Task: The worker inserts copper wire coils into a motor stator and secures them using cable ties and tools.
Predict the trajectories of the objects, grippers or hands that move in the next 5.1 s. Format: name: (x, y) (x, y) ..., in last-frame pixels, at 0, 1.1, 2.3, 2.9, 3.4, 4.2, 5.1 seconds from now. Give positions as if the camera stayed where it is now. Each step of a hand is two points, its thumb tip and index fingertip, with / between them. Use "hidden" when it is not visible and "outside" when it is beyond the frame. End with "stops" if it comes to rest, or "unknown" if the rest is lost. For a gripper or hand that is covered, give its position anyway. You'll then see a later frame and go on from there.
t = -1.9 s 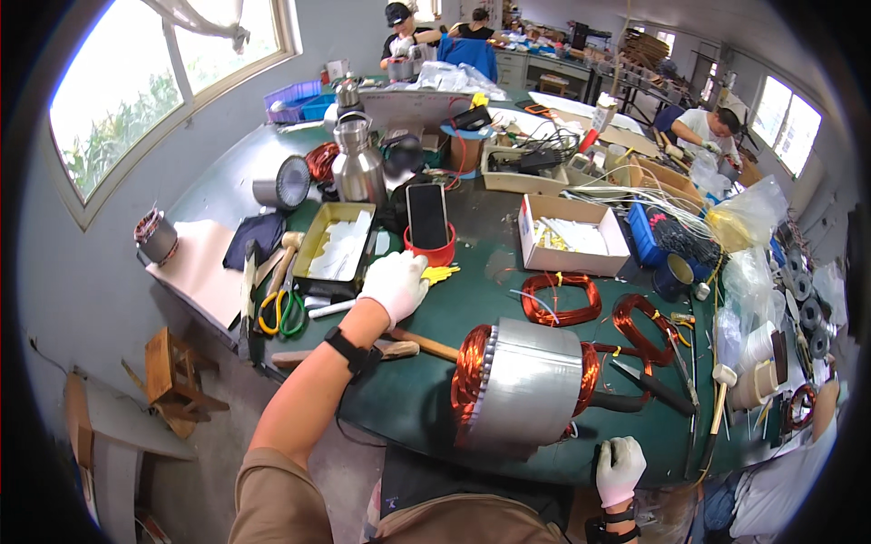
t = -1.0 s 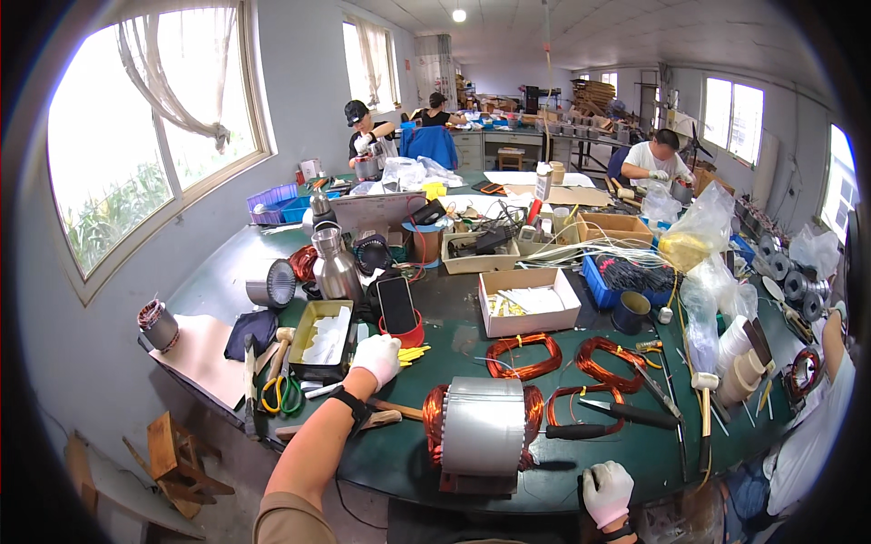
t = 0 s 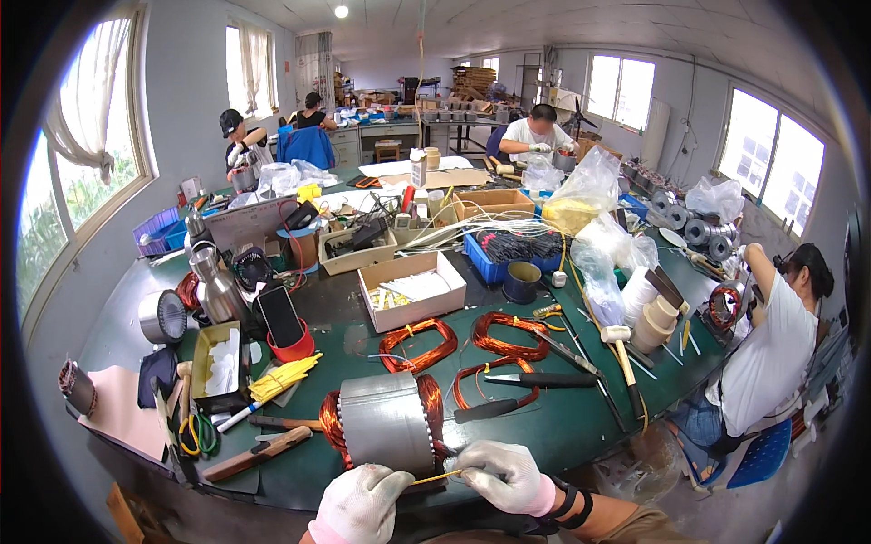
thin yellow slot wedge strip: (433, 477) (365, 498) (350, 423) hidden hidden hidden hidden
left hand: (389, 493)/(411, 477) (350, 502)/(346, 500) (349, 422)/(344, 425) (323, 431)/(316, 437) (315, 427)/(313, 412) (339, 419)/(336, 397) (259, 418)/(254, 416)
right hand: (464, 475)/(458, 469) (448, 496)/(440, 492) (501, 405)/(505, 400) (476, 416)/(502, 408) (479, 409)/(503, 404) (484, 412)/(509, 404) (626, 375)/(633, 373)

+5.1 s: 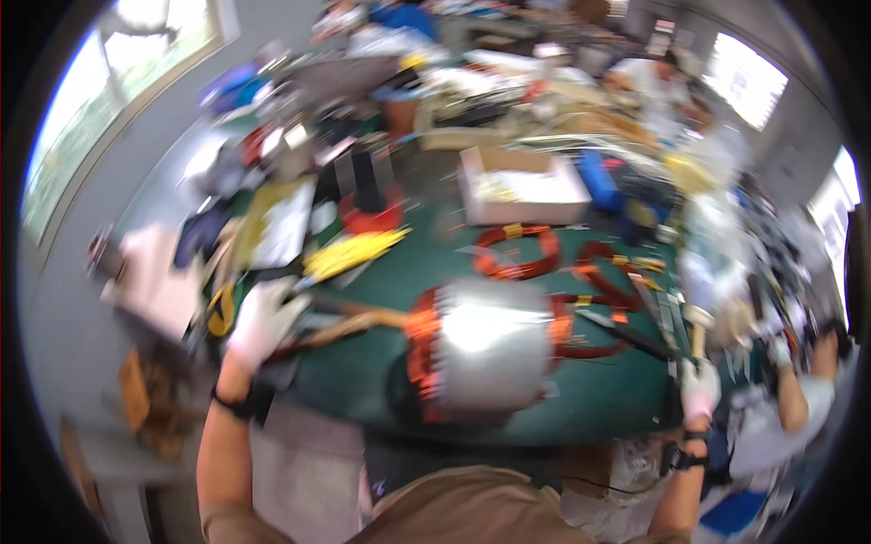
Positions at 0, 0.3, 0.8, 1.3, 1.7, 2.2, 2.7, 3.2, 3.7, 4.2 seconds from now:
steel motor stator with copper windings: (486, 345) (486, 345) (475, 341) (495, 345) (502, 347) (514, 355) (415, 351) (410, 352) (429, 345) (418, 341)
flat gray blade tool: hidden hidden (406, 335) (421, 330) (384, 305) (347, 279) (383, 265) stops
left hand: (304, 301)/(297, 297) (325, 324)/(326, 319) (371, 344)/(373, 329) (388, 333)/(387, 329) (405, 340)/(405, 336) (397, 338)/(398, 319) (423, 388)/(430, 351) (371, 391)/(378, 356) (388, 367)/(392, 333) (347, 364)/(349, 334)
right hand: (688, 362)/(693, 363) (655, 307)/(652, 287) (549, 260)/(540, 246) (563, 255)/(553, 243) (566, 251)/(552, 239) (573, 362)/(562, 366) (495, 366)/(500, 367) (533, 352)/(531, 338) (517, 327)/(507, 322) (510, 357)/(516, 352)

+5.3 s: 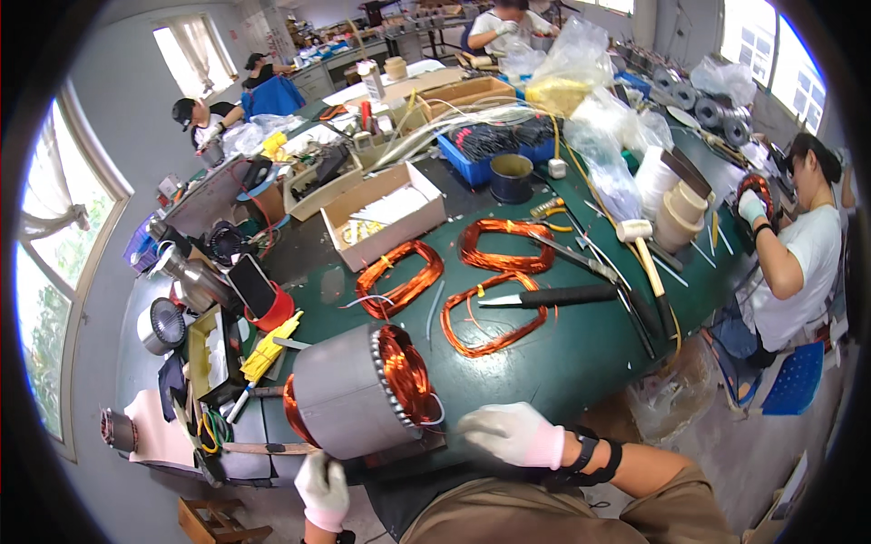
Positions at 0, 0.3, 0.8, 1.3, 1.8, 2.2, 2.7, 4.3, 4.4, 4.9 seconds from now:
steel motor stator with copper windings: (361, 390) (361, 390) (361, 390) (368, 380) (411, 340) (411, 340) (411, 340) (411, 340) (411, 340) (402, 341)
dark metal stator stand: (408, 446) (416, 445) (415, 444) (417, 434) (443, 405) (443, 405) (443, 405) (443, 405) (443, 405) (424, 403)
white mallet with wooden handle: (645, 258) (645, 258) (645, 258) (645, 258) (656, 256) (648, 249) (730, 311) (422, 447) (475, 447) (561, 366)
flat wooden stick with black patch: (269, 447) (269, 447) (269, 447) (269, 447) (269, 447) (293, 445) (353, 435) (343, 419) (317, 408) (489, 381)
left hand: (330, 463)/(331, 454) (406, 464)/(380, 448) (407, 461)/(382, 449) (408, 454)/(375, 448) (432, 450)/(417, 443) (267, 455)/(259, 436) (343, 466)/(330, 450) (344, 448)/(319, 447) (329, 455)/(319, 459) (481, 424)/(460, 392)
right hand: (471, 439)/(462, 426) (514, 415)/(509, 407) (561, 372)/(557, 369) (632, 315)/(634, 308) (672, 296)/(676, 285) (643, 293)/(644, 301) (628, 378)/(619, 368) (477, 472)/(494, 455) (497, 476)/(515, 463) (537, 448)/(534, 434)

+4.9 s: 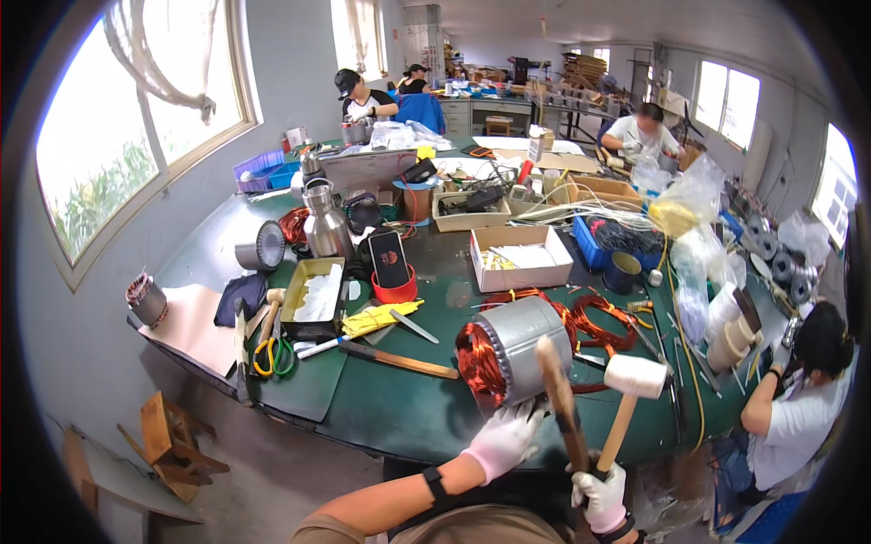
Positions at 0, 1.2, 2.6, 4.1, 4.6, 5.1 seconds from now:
steel motor stator with copper windings: (514, 351) (468, 337) stops
dark metal stator stand: (510, 405) (453, 392) stops
white mallet with wooden handle: (625, 408) (633, 398) (615, 361) (607, 347) (564, 383) (596, 344)
flat wooden stick with black patch: (563, 408) (580, 405) (538, 406) (559, 377) (548, 370) (559, 384)
left hand: (536, 444)/(534, 411) (525, 408)/(518, 384) (572, 441)/(569, 438) (602, 397)/(599, 398) (597, 401)/(598, 399) (602, 422)/(597, 422)
right hand: (579, 473)/(578, 463) (615, 457)/(619, 446) (636, 429)/(644, 403) (639, 400)/(647, 382) (626, 392)/(638, 381) (645, 381)/(657, 368)

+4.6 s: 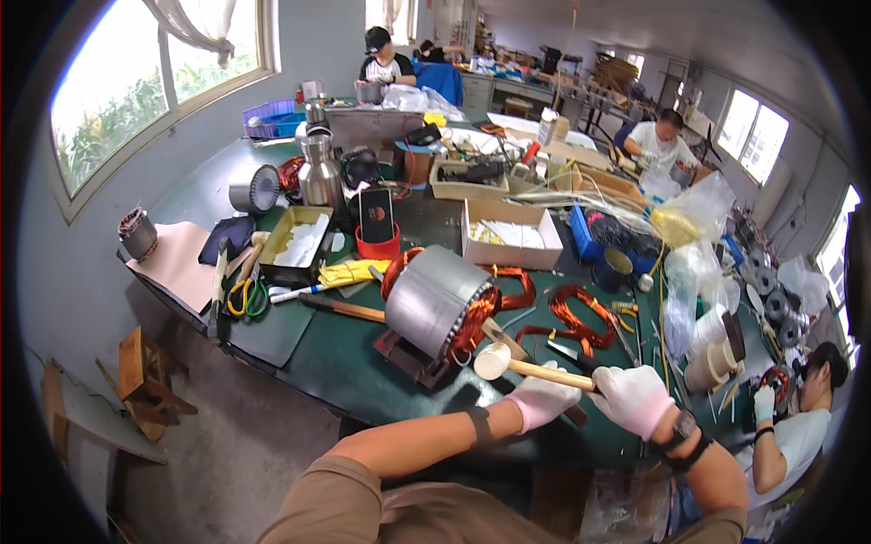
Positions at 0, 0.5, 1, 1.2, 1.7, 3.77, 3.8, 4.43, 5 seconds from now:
white mallet with wooden handle: (531, 370) (571, 336) (582, 356) (639, 341) (677, 362) stops
flat wooden stick with black patch: (517, 354) (526, 371) (532, 412) (528, 414) (373, 316) (373, 316) (373, 316) (373, 316) hidden
copper wire coil: (551, 350) (551, 350) (551, 350) (551, 350) (551, 350) (662, 290) (667, 290) (676, 315) (661, 328)
left hand: (563, 396)/(564, 394) (564, 419)/(560, 418) (554, 458)/(561, 451) (512, 486)/(511, 464) (299, 336)/(303, 338) (572, 353)/(579, 316) (575, 352)/(578, 319) (608, 255)/(625, 235) (633, 272)/(654, 252)
right hand: (593, 393)/(608, 384) (615, 385)/(630, 373) (606, 408)/(620, 401) (643, 400)/(654, 399) (614, 393)/(614, 373) (666, 287)/(661, 272) (669, 287)/(663, 271) (673, 308)/(664, 307) (651, 292)/(638, 305)

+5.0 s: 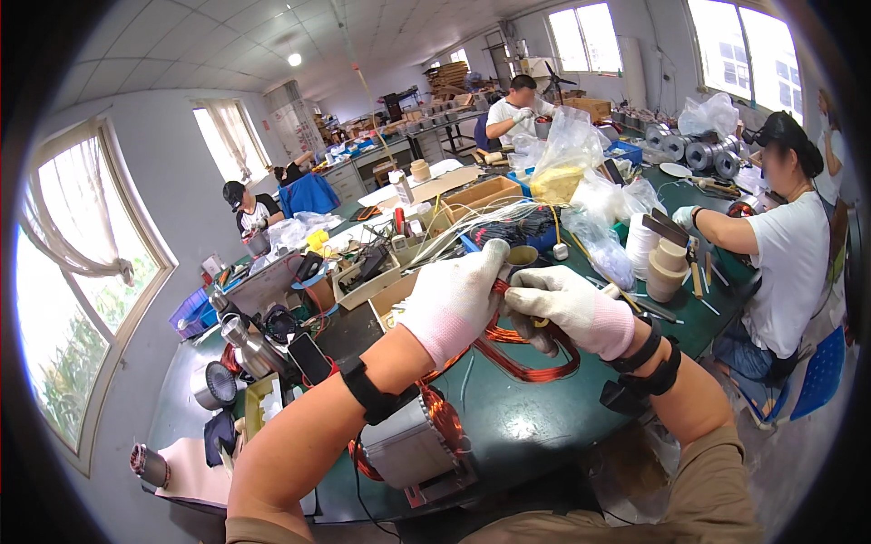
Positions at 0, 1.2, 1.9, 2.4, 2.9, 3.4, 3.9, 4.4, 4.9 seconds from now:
copper wire coil: (524, 330) (501, 334) (496, 334) (479, 326) (477, 327) (492, 332) (497, 334) (499, 331) (499, 348)
left hand: (494, 287)/(501, 257) (459, 304)/(451, 294) (452, 313)/(442, 306) (441, 310)/(440, 302) (439, 310)/(438, 298) (453, 328)/(449, 314) (455, 329)/(453, 319) (456, 334)/(452, 332) (464, 348)/(459, 338)
right hand: (507, 300)/(509, 315) (498, 279)/(502, 304) (480, 284)/(492, 311) (482, 318)/(484, 289) (430, 359)/(421, 351) (448, 349)/(441, 352) (451, 347)/(441, 350) (450, 355)/(453, 371) (458, 363)/(466, 385)

